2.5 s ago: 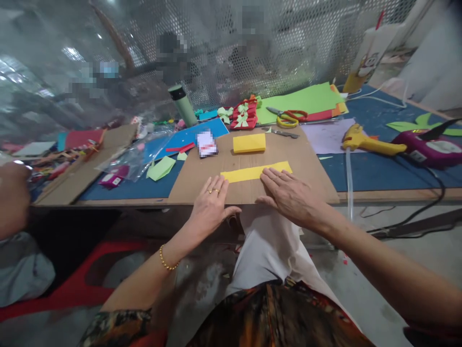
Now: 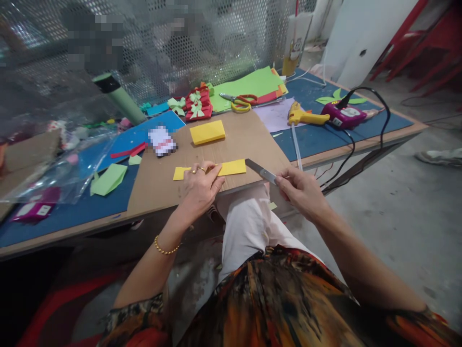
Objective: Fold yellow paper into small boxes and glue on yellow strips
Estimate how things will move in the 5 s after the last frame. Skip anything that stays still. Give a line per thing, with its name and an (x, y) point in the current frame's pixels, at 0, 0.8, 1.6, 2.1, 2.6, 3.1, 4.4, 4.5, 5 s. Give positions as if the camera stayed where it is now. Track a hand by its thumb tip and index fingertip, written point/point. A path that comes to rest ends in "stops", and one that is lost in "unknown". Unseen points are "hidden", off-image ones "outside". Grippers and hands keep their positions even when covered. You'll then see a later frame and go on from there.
yellow paper strip: (210, 170) (212, 177) (211, 176) (213, 176) (229, 177) (229, 178) (230, 178) (230, 178) (233, 176)
flat metal knife blade: (266, 174) (257, 185) (253, 188) (253, 189) (262, 186) (263, 186) (249, 191) stops
left hand: (222, 175)/(222, 167) (230, 174)/(246, 174) (236, 174)/(246, 175) (212, 171)/(228, 163) (236, 210)/(229, 171) (236, 180)/(252, 175) (240, 174)/(253, 173) (241, 174)/(253, 173) (209, 198)/(214, 180)
right hand: (273, 179)/(277, 185) (261, 182)/(270, 194) (257, 185)/(267, 196) (254, 185)/(265, 195) (261, 183)/(270, 193) (261, 181)/(273, 192) (253, 187)/(268, 199) stops

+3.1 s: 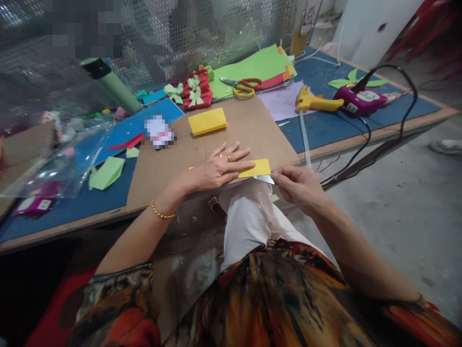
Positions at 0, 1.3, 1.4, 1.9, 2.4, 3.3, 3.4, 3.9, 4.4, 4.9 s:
yellow paper strip: (230, 171) (232, 170) (232, 170) (235, 169) (249, 163) stops
flat metal knife blade: (267, 179) (253, 184) (253, 184) (255, 182) (263, 179) (258, 179) (256, 180) (252, 183) (248, 183) (246, 185)
left hand: (238, 172)/(256, 167) (243, 167)/(256, 165) (243, 166)/(256, 165) (210, 191)/(215, 173) (230, 195)/(231, 164) (224, 171)/(241, 165) (225, 172)/(241, 165) (227, 172)/(241, 165) (217, 172)/(231, 165) (213, 172)/(228, 166)
right hand: (265, 174)/(278, 186) (257, 181)/(272, 193) (256, 181)/(271, 192) (258, 178)/(270, 191) (263, 173)/(277, 187) (261, 174)/(278, 189) (259, 176)/(278, 190) (258, 178)/(275, 192) (255, 179)/(273, 192) (252, 180)/(269, 192)

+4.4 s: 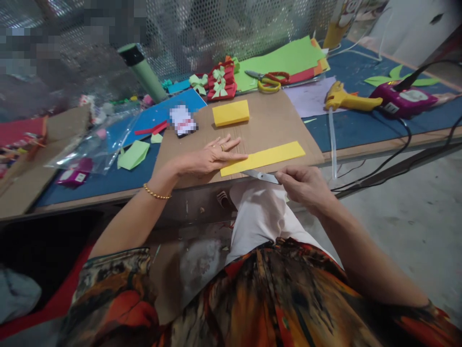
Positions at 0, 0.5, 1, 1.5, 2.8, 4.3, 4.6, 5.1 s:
yellow paper strip: (263, 158) (263, 158) (264, 158) (264, 158) (267, 156) (297, 116) (294, 97) (251, 147)
yellow paper strip: hidden hidden hidden hidden hidden (173, 124) (123, 141) (130, 163)
flat metal knife blade: (266, 177) (264, 178) (261, 180) (254, 179) (168, 152) stops
left hand: (233, 164)/(247, 159) (230, 164)/(244, 159) (228, 163)/(244, 160) (229, 165)/(246, 159) (250, 176)/(246, 168) (150, 132)/(157, 140) (109, 146)/(119, 149) (179, 160)/(172, 146)
right hand: (273, 174)/(290, 189) (270, 175)/(285, 189) (268, 176)/(283, 190) (261, 176)/(277, 189) (180, 140)/(179, 145) (298, 120)/(290, 116) (299, 115)/(289, 109) (262, 148)/(260, 154)

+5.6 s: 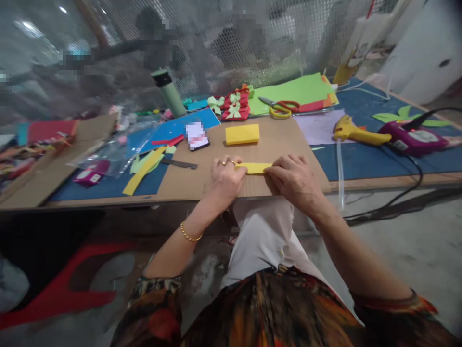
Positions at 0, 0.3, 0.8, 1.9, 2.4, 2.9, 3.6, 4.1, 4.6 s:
left hand: (243, 170)/(243, 173) (239, 172)/(241, 177) (232, 175)/(234, 180) (233, 173)/(229, 178) (232, 173)/(228, 177) (230, 172)/(229, 176) (219, 168)/(225, 170) (238, 175)/(257, 174) (279, 199)/(269, 173)
right hand: (267, 172)/(265, 177) (275, 174)/(272, 177) (286, 174)/(282, 177) (287, 167)/(288, 175) (289, 167)/(289, 173) (287, 169)/(288, 172) (294, 169)/(290, 169) (297, 166)/(289, 166) (302, 165)/(293, 166)

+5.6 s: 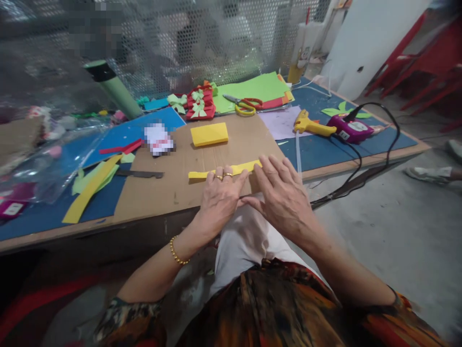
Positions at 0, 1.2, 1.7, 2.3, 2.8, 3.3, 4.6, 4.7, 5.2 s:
left hand: (246, 192)/(244, 170) (220, 201)/(217, 177) (217, 202)/(211, 179) (208, 179)/(206, 186) (203, 172)/(205, 179) (204, 170)/(205, 176) (202, 170)/(202, 173) (202, 169)/(203, 170) (213, 176)/(228, 167)
right hand: (244, 196)/(252, 167) (246, 192)/(242, 172) (247, 193)/(245, 171) (247, 182)/(253, 182) (248, 171)/(249, 176) (246, 166)/(250, 171) (246, 163)/(246, 164) stops

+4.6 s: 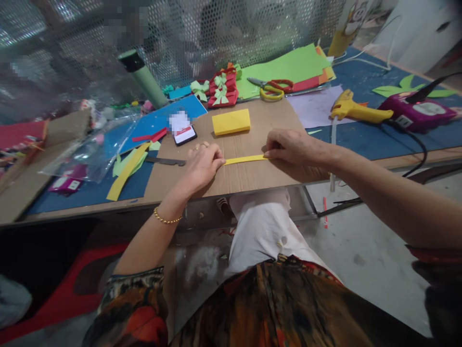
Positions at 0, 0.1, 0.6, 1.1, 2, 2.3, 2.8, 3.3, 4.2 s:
left hand: (220, 159)/(219, 162) (220, 158)/(221, 159) (231, 165)/(246, 157) (231, 167)/(237, 161) (231, 167)/(243, 157) (227, 168)/(232, 158) (226, 169)/(218, 153) (245, 183)/(223, 162) (267, 189)/(245, 157)
right hand: (266, 154)/(266, 154) (267, 153)/(267, 154) (266, 150)/(268, 153) (236, 190)/(240, 159) (247, 186)/(264, 146) (236, 194)/(241, 159) (239, 193)/(242, 160) (239, 192)/(242, 160) (257, 183)/(260, 154)

